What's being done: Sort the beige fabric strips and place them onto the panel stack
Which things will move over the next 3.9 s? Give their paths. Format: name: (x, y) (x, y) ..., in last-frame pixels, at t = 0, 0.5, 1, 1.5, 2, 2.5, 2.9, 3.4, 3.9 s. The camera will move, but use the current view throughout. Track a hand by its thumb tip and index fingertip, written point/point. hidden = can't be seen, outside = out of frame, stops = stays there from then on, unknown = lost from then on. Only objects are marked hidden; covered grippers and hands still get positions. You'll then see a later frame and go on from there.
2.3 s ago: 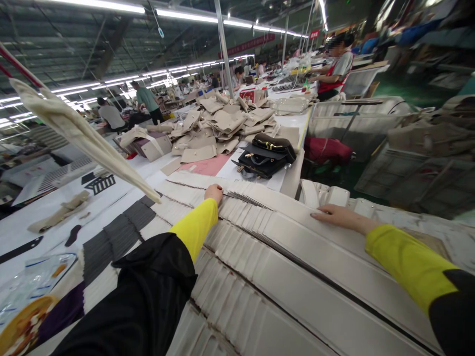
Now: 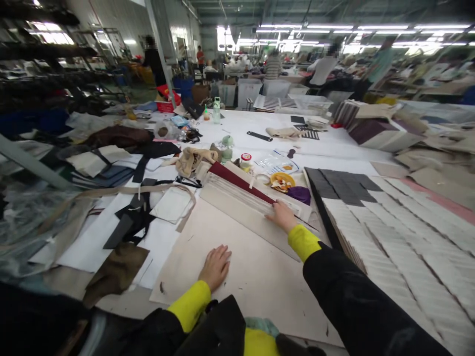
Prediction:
bundle of beige strips with maroon backs: (254, 217) (250, 227) (249, 267) (253, 267) (254, 280) (252, 279) (252, 294) (249, 269) (226, 274)
right hand: (268, 216)/(273, 207) (253, 233)/(254, 222) (273, 280)/(264, 266) (270, 280)/(266, 261) (258, 286)/(256, 267) (274, 291)/(266, 278) (284, 329)/(264, 303) (281, 277)/(277, 265) (224, 288)/(224, 260)

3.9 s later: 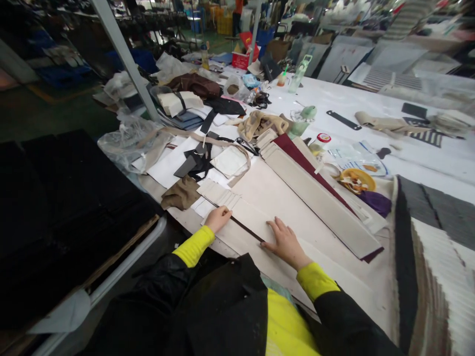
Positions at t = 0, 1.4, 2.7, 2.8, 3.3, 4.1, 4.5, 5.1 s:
bundle of beige strips with maroon backs: (269, 233) (262, 229) stops
left hand: (232, 212)/(230, 216) (228, 207)/(227, 206) (223, 204)/(225, 205) (223, 203)/(225, 202) (224, 204)/(221, 199) (222, 201)/(224, 200) (225, 202)/(222, 196) (225, 202)/(222, 198)
right hand: (264, 243)/(269, 223) (261, 238)/(263, 218) (263, 222)/(266, 218) (262, 220)/(266, 218) (262, 220)/(265, 218) (260, 220)/(262, 215) (261, 221)/(264, 220) (259, 220)/(264, 216)

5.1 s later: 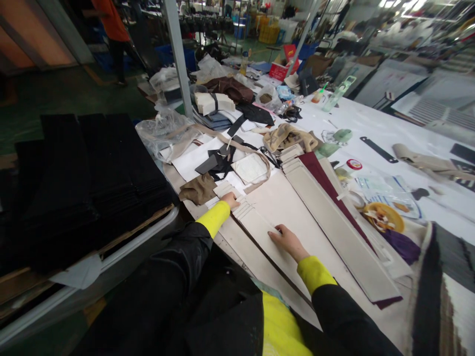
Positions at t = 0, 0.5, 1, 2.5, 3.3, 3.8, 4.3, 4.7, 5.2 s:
bundle of beige strips with maroon backs: (270, 241) (268, 242) (265, 238) (262, 236) (264, 234) (265, 236) (270, 238) (283, 246) (282, 241)
left hand: (239, 206)/(236, 201) (237, 206)/(236, 205) (231, 196)/(230, 197) (225, 192)/(222, 192) (240, 208)/(243, 200) (252, 221)/(264, 208) (257, 222)/(262, 218) (259, 239)/(267, 232) (255, 224)/(259, 217)
right hand: (270, 232)/(274, 229) (271, 234)/(273, 229) (263, 223)/(265, 219) (262, 221)/(266, 219) (257, 221)/(264, 220) (259, 229)/(260, 217) (274, 242)/(276, 233) (287, 245)/(294, 239) (270, 246)/(278, 227)

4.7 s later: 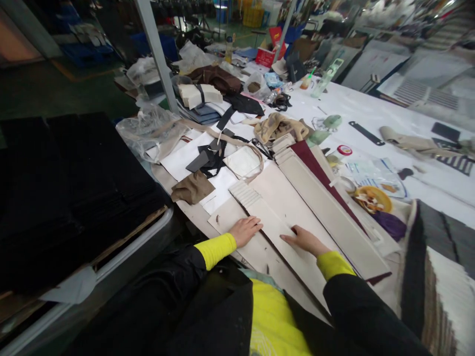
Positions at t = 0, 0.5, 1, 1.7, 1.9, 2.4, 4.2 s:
left hand: (256, 233)/(264, 225) (252, 219)/(255, 211) (246, 212)/(248, 204) (248, 209)/(248, 205) (262, 217)/(266, 213) (267, 228)/(271, 223) unknown
right hand: (284, 236)/(290, 229) (268, 239)/(274, 219) (270, 239)/(278, 220) (271, 241)/(278, 221) (269, 241)/(278, 221) (297, 243)/(303, 243) unknown

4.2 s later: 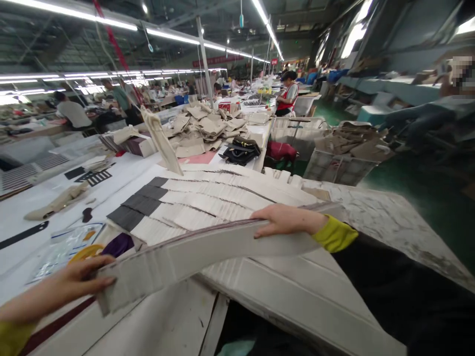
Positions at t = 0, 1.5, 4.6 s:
bundle of beige strips with maroon backs: (226, 242) (286, 183) hidden
right hand: (257, 237)/(252, 226) (296, 182)/(300, 183) (222, 285)/(220, 268)

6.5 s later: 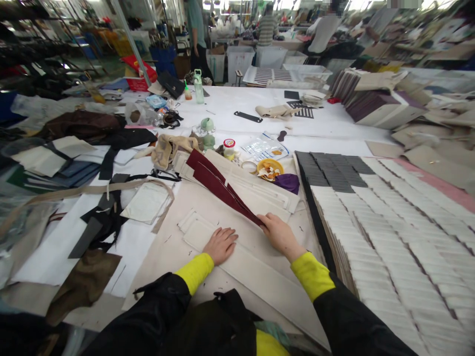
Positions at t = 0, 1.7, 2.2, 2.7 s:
long beige fabric strips: (249, 272) (241, 267) (243, 268) (233, 265)
maroon-backed beige fabric strips: (229, 195) (244, 262) (244, 262) (236, 255)
left hand: (234, 244)/(238, 236) (181, 212)/(178, 205) (187, 217)/(184, 212) (189, 213)/(181, 211)
right hand: (264, 225)/(258, 218) (324, 328)/(327, 312) (314, 319)/(317, 312) unknown

